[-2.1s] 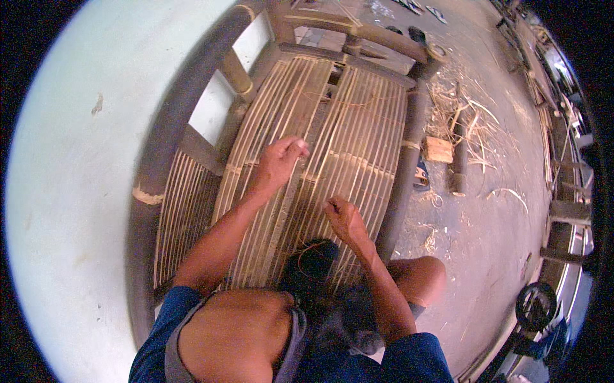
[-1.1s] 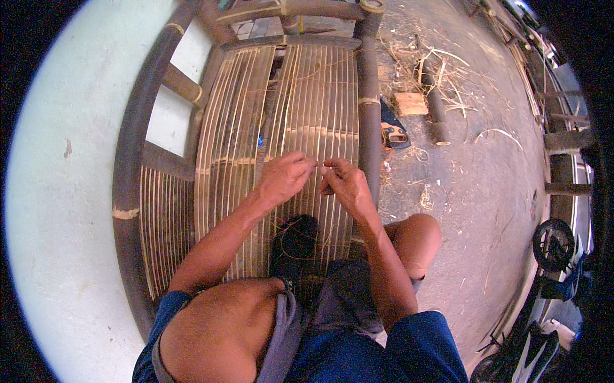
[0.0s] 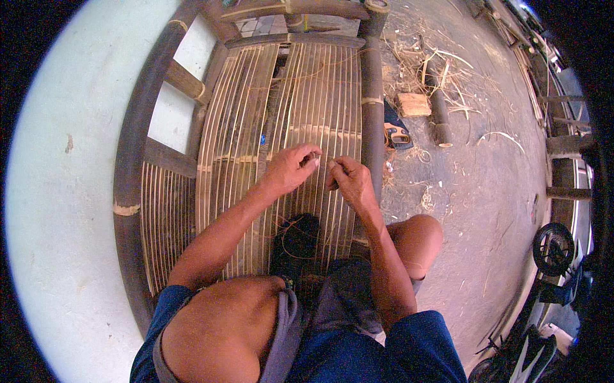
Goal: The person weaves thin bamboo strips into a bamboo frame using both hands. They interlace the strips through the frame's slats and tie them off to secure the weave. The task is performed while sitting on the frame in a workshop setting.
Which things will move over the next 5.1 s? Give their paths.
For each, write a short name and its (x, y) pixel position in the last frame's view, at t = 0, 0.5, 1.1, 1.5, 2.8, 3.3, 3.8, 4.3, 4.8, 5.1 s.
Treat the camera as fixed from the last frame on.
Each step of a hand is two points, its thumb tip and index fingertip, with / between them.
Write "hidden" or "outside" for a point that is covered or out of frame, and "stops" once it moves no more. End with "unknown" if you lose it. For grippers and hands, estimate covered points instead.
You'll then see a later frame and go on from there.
thin orange binding strand: (325, 159) (326, 160) (326, 159) (316, 158) (306, 153) (300, 156) (297, 161) (294, 161) stops
left hand: (317, 162)/(321, 151) (318, 166)/(320, 161) (318, 165)/(315, 161) (315, 163)/(308, 162) (300, 150)/(299, 155) (295, 158)/(294, 159) (293, 162)/(291, 167) (292, 160)/(291, 165) (289, 153)/(290, 160) (291, 155)/(288, 158)
right hand: (332, 163)/(331, 169) (331, 164)/(330, 168) (336, 158)/(332, 159) (330, 168)/(328, 146) (311, 160)/(314, 157) (304, 160)/(307, 157) (298, 159)/(301, 161) (297, 159)/(299, 161) (294, 161)/(293, 155) (295, 159)/(294, 158)

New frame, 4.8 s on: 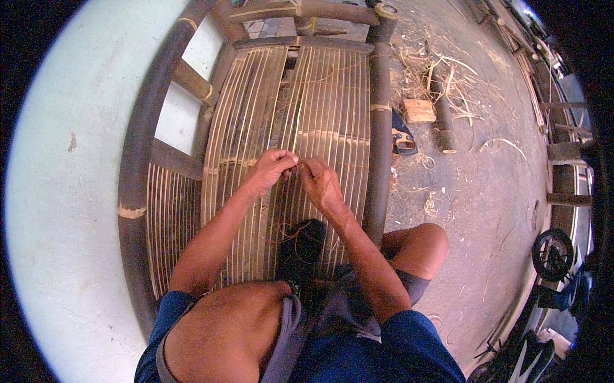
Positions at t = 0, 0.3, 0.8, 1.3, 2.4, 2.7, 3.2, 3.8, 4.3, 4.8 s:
thin orange binding strand: (299, 162) (301, 161) (304, 164) (297, 160) (303, 174) (290, 183) (281, 196) (279, 195) (284, 199) (292, 191)
left hand: (297, 158)/(298, 164) (299, 160)/(296, 162) (301, 164)/(298, 160) (294, 157)/(295, 159) (292, 171)/(294, 168) (285, 162)/(288, 153) (271, 150)/(269, 144) (277, 170)/(271, 160) (266, 170)/(268, 162) (279, 146)/(272, 138)
right hand: (302, 166)/(301, 160) (304, 164)/(302, 162) (307, 166)/(308, 165) (300, 161)/(304, 158) (312, 174)/(312, 182) (297, 191)/(295, 197) (285, 219)/(290, 215) (284, 222)/(289, 216) (294, 204)/(299, 200) (300, 202)/(306, 200)

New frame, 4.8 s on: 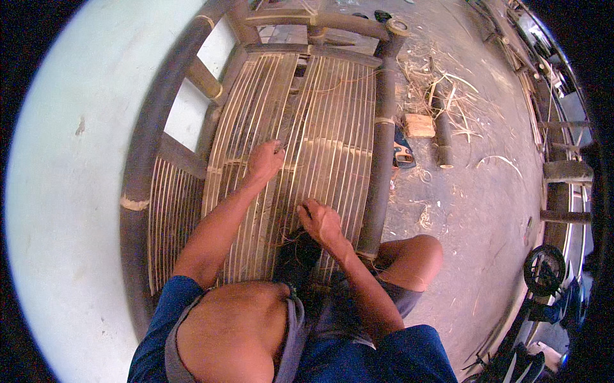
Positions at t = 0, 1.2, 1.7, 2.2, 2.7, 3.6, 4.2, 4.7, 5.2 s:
thin orange binding strand: (293, 196) (332, 191) (351, 262) (336, 274) (373, 267) (358, 257) (370, 201) (347, 190) (371, 168)
left hand: (283, 151)/(277, 143) (323, 183)/(324, 177) (353, 255)/(346, 244) (333, 278)/(319, 267) (335, 260)/(327, 252) (226, 9)/outside (195, 153)/(196, 153) (178, 178)/(178, 179) (193, 172)/(195, 169)
right hand: (301, 208)/(307, 206) (341, 190)/(331, 186) (397, 251)/(379, 275) (344, 285)/(345, 309) (453, 270)/(433, 286) (475, 302)/(466, 306) (393, 190)/(389, 191) (373, 188)/(377, 189) (410, 152)/(404, 159)

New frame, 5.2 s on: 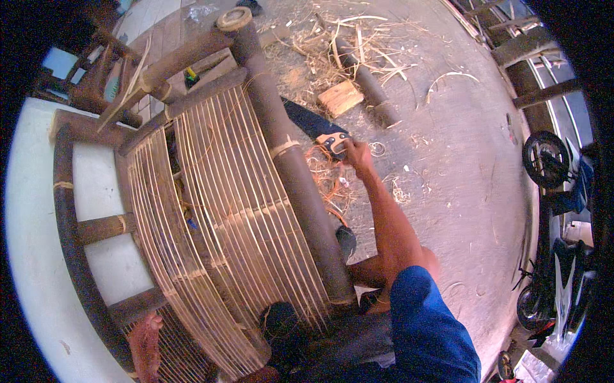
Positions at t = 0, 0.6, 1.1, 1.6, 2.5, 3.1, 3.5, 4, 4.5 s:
thin orange binding strand: (312, 182) (216, 294) (249, 267) (262, 297) (249, 303) (251, 311) (252, 304) (281, 236) (274, 237)
left hand: (151, 322)/(153, 311) (218, 325)/(198, 270) (70, 303)/(73, 305) (272, 313)/(259, 281) (258, 313)/(249, 287) (267, 319)/(255, 293) (255, 314)/(252, 303) (232, 318)/(232, 315) (219, 327)/(220, 325)
right hand: (343, 140)/(342, 149) (222, 300)/(226, 285) (299, 265)/(302, 258) (261, 307)/(257, 295) (251, 305)/(258, 300) (252, 312)/(251, 306) (258, 300)/(260, 295) (328, 157)/(331, 159) (324, 153)/(330, 153)

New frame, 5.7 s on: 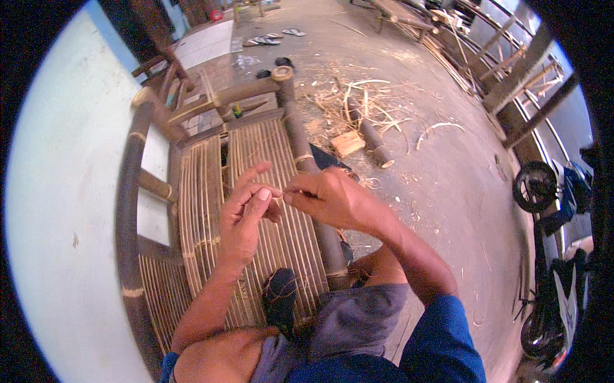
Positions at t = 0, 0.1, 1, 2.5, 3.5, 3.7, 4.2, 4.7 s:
thin orange binding strand: (282, 195) (272, 203) (275, 218) (288, 258) (296, 246) (300, 242) (298, 247) (296, 252)
left hand: (262, 188)/(274, 191) (251, 194)/(264, 202) (169, 200)/(178, 201) (264, 232)/(263, 230) (283, 245)/(280, 241) (296, 247)/(293, 237) (295, 251)/(291, 252) (291, 253)/(288, 254)
right hand: (292, 199)/(297, 196) (282, 215)/(289, 213) (347, 222)/(347, 224) (310, 277)/(305, 270) (308, 244)/(312, 243) (303, 242)/(308, 242) (301, 246)/(305, 248) (301, 251)/(304, 251)

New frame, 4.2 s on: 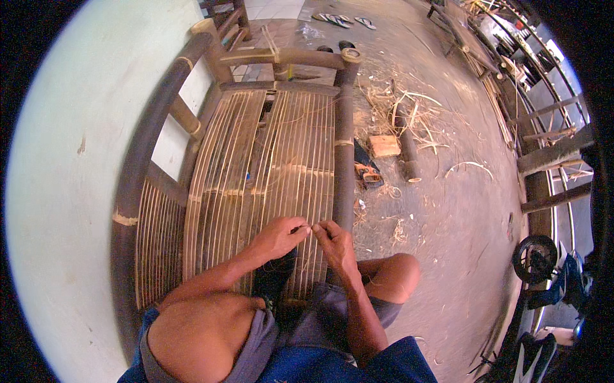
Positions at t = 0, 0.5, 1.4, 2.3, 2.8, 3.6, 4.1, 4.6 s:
thin orange binding strand: (313, 228) (308, 231) (307, 232) (309, 233) (307, 232) (305, 230) (275, 200) (238, 219)
left hand: (309, 230)/(303, 230) (303, 231)/(299, 231) (302, 233)/(300, 231) (304, 234)/(302, 231) (303, 234)/(299, 234) (304, 228)/(299, 230) (214, 134)/(218, 134) (141, 165)/(144, 163)
right hand: (316, 228)/(318, 230) (314, 233)/(316, 233) (312, 232)/(313, 236) (313, 232)/(313, 238) (314, 230)/(313, 236) (304, 237)/(308, 224) (317, 233)/(316, 236) (414, 239)/(421, 220)

